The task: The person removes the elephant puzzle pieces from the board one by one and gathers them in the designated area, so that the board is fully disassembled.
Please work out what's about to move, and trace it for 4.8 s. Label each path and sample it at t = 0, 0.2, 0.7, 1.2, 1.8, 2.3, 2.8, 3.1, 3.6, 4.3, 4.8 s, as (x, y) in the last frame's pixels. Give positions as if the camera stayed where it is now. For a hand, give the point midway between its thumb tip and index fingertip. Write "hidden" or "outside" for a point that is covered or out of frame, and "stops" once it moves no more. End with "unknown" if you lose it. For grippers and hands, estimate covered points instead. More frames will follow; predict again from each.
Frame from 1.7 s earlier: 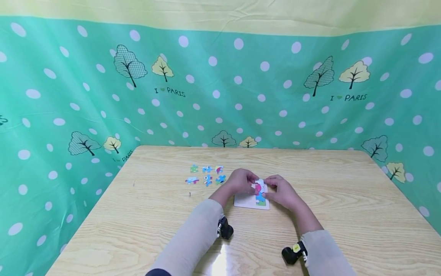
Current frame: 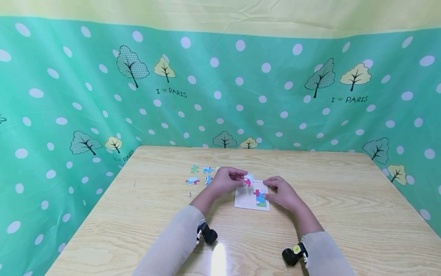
pink and white puzzle piece: (249, 180) (246, 179) (235, 181) (226, 183) (215, 184) (205, 187) (193, 191) stops
left hand: (245, 180) (241, 180) (230, 181) (222, 184) (210, 185) (199, 188) (187, 192) (185, 193) (185, 193) (193, 185) (207, 183)

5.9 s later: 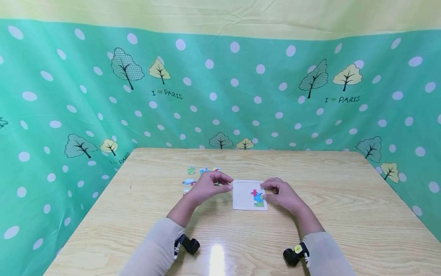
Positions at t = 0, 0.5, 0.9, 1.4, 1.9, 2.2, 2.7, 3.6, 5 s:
pink and blue puzzle piece: (258, 194) (258, 194) (258, 194) (258, 194) (257, 194) (257, 194) (257, 193) (254, 187) (236, 186)
left hand: (230, 186) (240, 183) (250, 186) (253, 192) (253, 197) (253, 197) (254, 196) (251, 189) (233, 187)

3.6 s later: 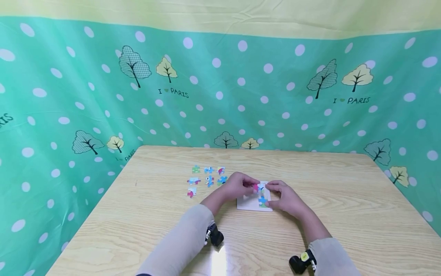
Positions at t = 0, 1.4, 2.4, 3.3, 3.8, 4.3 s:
pink and blue puzzle piece: (259, 187) (241, 186) (219, 184) (211, 192) stops
left hand: (256, 189) (238, 187) (216, 186) (205, 194) (204, 196) (207, 192)

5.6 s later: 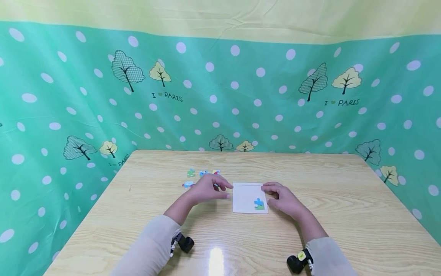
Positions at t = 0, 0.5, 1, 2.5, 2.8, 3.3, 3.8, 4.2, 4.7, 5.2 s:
blue and green corner puzzle piece: (259, 205) (259, 205) (259, 205) (258, 205) (259, 204) (258, 205) (253, 205) (248, 205) (239, 205) (229, 201)
left hand: (228, 194) (240, 196) (248, 196) (257, 207) (257, 207) (257, 208) (252, 208) (246, 208) (237, 208) (227, 204)

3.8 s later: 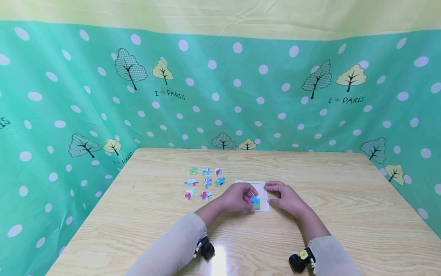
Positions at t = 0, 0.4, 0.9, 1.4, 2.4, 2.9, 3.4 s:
blue and green corner puzzle piece: (255, 203) (250, 203) (241, 203) (231, 199) (223, 193) stops
left hand: (254, 206) (248, 206) (239, 206) (229, 202) (221, 196) stops

